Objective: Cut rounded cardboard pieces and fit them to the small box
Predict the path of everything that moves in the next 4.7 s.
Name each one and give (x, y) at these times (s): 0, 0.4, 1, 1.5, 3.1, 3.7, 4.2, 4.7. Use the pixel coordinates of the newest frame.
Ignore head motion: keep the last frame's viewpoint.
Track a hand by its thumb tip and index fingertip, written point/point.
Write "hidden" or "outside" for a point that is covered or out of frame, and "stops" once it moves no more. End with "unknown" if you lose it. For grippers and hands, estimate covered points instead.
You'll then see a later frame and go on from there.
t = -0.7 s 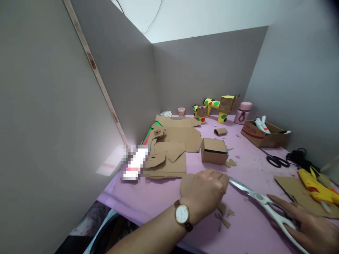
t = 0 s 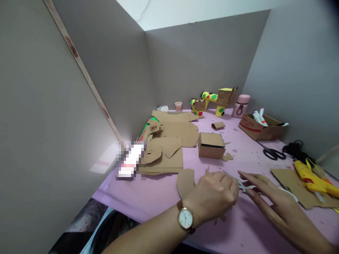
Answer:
oval cardboard piece: hidden hidden hidden (225, 193) (227, 189) (250, 222) outside outside
left hand: (232, 187)/(232, 190) (237, 196)/(237, 198) (234, 198)/(235, 199) (227, 189)/(233, 202) (227, 190)/(223, 197) (252, 224)/(245, 230) outside/(262, 237) outside
right hand: (251, 192)/(240, 177) (251, 195)/(241, 193) (248, 197)/(240, 196) (227, 199)/(225, 204) (234, 196)/(230, 194) (256, 223)/(253, 234) outside outside

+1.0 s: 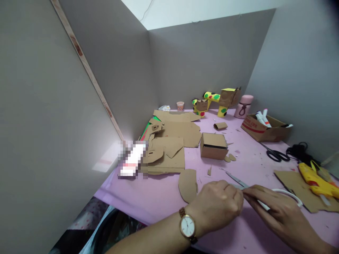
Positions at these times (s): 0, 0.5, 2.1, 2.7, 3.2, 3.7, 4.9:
oval cardboard piece: hidden (226, 194) (229, 190) (252, 224) outside outside (250, 244)
left hand: (236, 199)/(237, 201) (229, 191)/(234, 203) (228, 192)/(225, 199) (255, 226)/(247, 233) outside/(265, 241) outside (250, 233)/(242, 234)
right hand: (250, 199)/(241, 198) (229, 200)/(227, 205) (236, 198)/(232, 196) (258, 226)/(255, 237) outside outside (257, 246)/outside

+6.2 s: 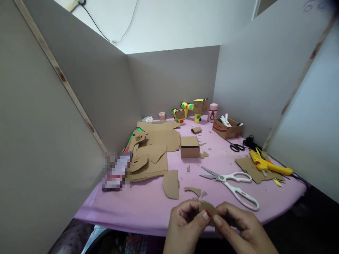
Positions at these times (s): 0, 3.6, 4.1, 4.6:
white-handled scissors: (221, 179) hidden hidden (222, 213)
oval cardboard piece: (208, 212) hidden hidden (208, 238)

